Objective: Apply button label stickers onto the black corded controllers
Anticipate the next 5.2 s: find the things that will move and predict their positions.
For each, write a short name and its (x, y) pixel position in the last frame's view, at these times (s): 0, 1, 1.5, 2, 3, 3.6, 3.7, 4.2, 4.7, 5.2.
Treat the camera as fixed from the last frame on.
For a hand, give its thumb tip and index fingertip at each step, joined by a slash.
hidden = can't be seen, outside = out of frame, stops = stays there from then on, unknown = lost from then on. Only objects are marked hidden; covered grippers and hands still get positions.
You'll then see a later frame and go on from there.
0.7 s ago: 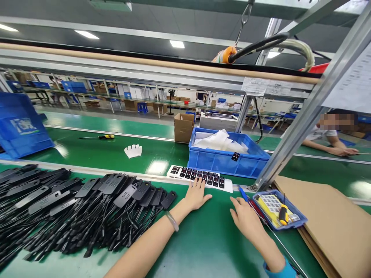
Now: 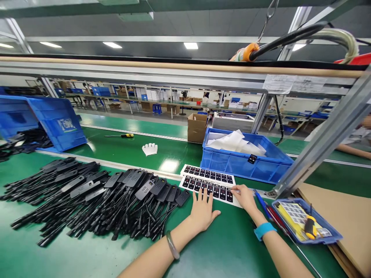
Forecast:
black corded controller: hidden (208, 220) (222, 243) (224, 243) (225, 246) (225, 249) (225, 250) (217, 239) (228, 228) hidden
black button label sticker: (230, 195) (232, 223) (222, 241) (227, 243) (226, 247) (225, 250) (225, 251) (217, 239) hidden hidden
left hand: (221, 211)/(213, 193) (215, 225)/(211, 219) (228, 265)/(226, 236) (230, 261)/(228, 237) (231, 259)/(232, 239) (230, 261)/(230, 244) (225, 249)/(229, 244) (220, 234)/(220, 231) (217, 232)/(218, 217) (210, 210)/(207, 194)
right hand: (233, 190)/(232, 190) (244, 217)/(242, 221) (229, 227)/(230, 231) (234, 228)/(236, 236) (229, 232)/(233, 238) (227, 232)/(231, 223) (224, 234)/(224, 224) (221, 239)/(217, 218) (232, 239)/(226, 216) (238, 202)/(232, 195)

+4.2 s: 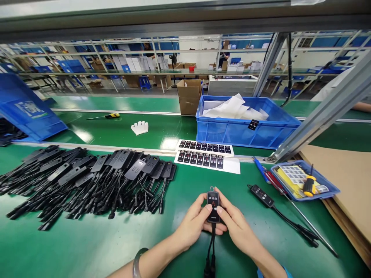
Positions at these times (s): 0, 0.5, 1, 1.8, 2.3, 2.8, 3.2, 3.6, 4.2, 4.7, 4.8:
black corded controller: (213, 208) (224, 196) hidden hidden hidden hidden hidden (259, 201) stops
black corded controller: hidden hidden hidden hidden (178, 176) (208, 212) (210, 212) (216, 216) stops
black button label sticker: (220, 162) (220, 162) (220, 162) (232, 183) (230, 193) (226, 209) (227, 207) (218, 215) stops
left hand: (216, 205)/(217, 200) (213, 202)/(214, 187) (207, 181)/(203, 167) (155, 164)/(157, 158) (188, 179)/(184, 172) (214, 209)/(216, 202) (217, 226)/(217, 206) (224, 237)/(224, 208) (224, 231)/(225, 208) (225, 232)/(226, 212) (223, 229)/(225, 212)
right hand: (217, 207)/(213, 188) (228, 205)/(222, 186) (235, 170)/(229, 165) (243, 181)/(242, 180) (242, 188)/(238, 190) (231, 196)/(231, 197) (231, 194)/(231, 196) (221, 203)/(221, 204) (220, 204)/(221, 206) (220, 202)/(224, 196) (220, 202)/(222, 194)

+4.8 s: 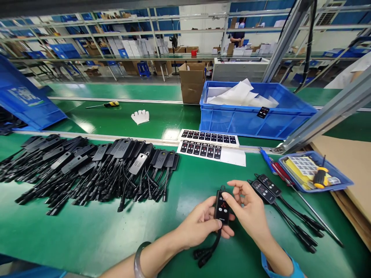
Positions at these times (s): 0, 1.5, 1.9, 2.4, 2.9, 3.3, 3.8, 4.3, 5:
black corded controller: (222, 208) hidden hidden hidden hidden hidden (257, 196) stops
black corded controller: hidden hidden hidden hidden (199, 183) (219, 202) (222, 204) (223, 206) (219, 204)
black button label sticker: (217, 152) (217, 152) (216, 154) (232, 181) (231, 195) (225, 202) (223, 203) (224, 205) (219, 203)
left hand: (228, 219)/(230, 202) (205, 173)/(203, 158) (209, 173)/(204, 159) (140, 166)/(140, 157) (202, 190)/(201, 179) (225, 217)/(221, 196) (228, 219)/(226, 199) (228, 217)/(225, 201) (216, 200)/(219, 202)
right hand: (225, 192)/(227, 185) (234, 168)/(229, 159) (220, 146)/(221, 149) (245, 180)/(243, 180) (239, 185)/(237, 187) (230, 190)/(228, 191) (226, 193)/(226, 193) (227, 193)/(227, 194) (216, 202)/(217, 186)

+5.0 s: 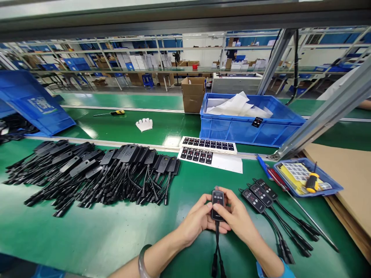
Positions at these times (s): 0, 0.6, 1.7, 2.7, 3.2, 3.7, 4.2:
black corded controller: hidden hidden hidden (183, 171) (208, 201) (216, 208) (216, 209)
black button label sticker: (209, 158) (209, 158) (209, 158) (218, 190) (224, 194) (216, 207) (217, 208)
left hand: (215, 202)/(218, 204) (217, 202)/(215, 198) (204, 175)/(200, 163) (183, 178)/(184, 163) (216, 208)/(210, 196) (222, 225)/(220, 200) (221, 225)/(220, 202)
right hand: (215, 204)/(216, 190) (217, 203)/(214, 185) (209, 153)/(211, 153) (230, 189)/(228, 191) (234, 189)/(233, 193) (219, 196)/(220, 198) (219, 198)/(220, 201)

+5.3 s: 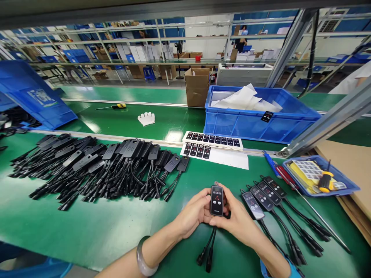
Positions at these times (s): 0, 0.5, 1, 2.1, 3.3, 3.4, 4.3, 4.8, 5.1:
black corded controller: (217, 202) (217, 200) (243, 206) (246, 224) stops
black corded controller: hidden hidden hidden hidden (218, 204) (218, 204) (212, 198) (213, 198) (216, 209)
black button label sticker: (207, 152) (207, 152) (207, 152) (224, 181) (219, 203) (219, 204) (212, 198) (213, 197) hidden
left hand: (214, 195)/(221, 195) (218, 197)/(219, 191) (205, 191)/(209, 178) (189, 179)/(194, 167) (224, 219)/(224, 199) (224, 219)/(225, 200) (211, 197)/(218, 192) (212, 194)/(216, 190) (205, 189)/(207, 180)
right hand: (211, 216)/(215, 184) (217, 202)/(217, 180) (244, 205)/(230, 185) (235, 180)/(234, 181) (221, 193)/(222, 194) (222, 194)/(221, 194) (209, 209)/(212, 182) (212, 203)/(214, 179) (223, 216)/(214, 199)

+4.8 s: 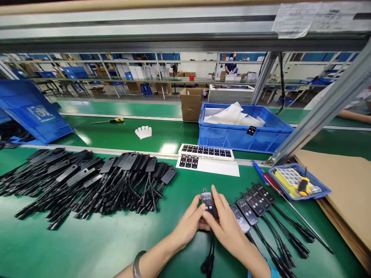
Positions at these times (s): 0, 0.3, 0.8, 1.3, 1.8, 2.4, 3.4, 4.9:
black corded controller: (209, 207) (212, 219) (217, 221) (223, 223) (231, 225) hidden hidden hidden
black corded controller: hidden hidden hidden hidden (184, 180) (212, 210) (213, 212) (202, 209)
black button label sticker: (195, 162) (195, 162) (195, 162) (202, 166) (218, 194) (215, 209) (214, 212) (202, 207)
left hand: (207, 202)/(211, 199) (200, 198)/(203, 190) (187, 181)/(190, 168) (178, 174)/(184, 168) (191, 184)/(185, 179) (217, 226)/(215, 204) (219, 223)/(216, 206) (209, 211)/(202, 198)
right hand: (208, 211)/(209, 188) (219, 225)/(210, 209) (203, 163)/(201, 160) (209, 163)/(209, 166) (227, 189)/(227, 192) (217, 199)/(217, 201) (215, 201)/(217, 203) (212, 214)/(210, 191)

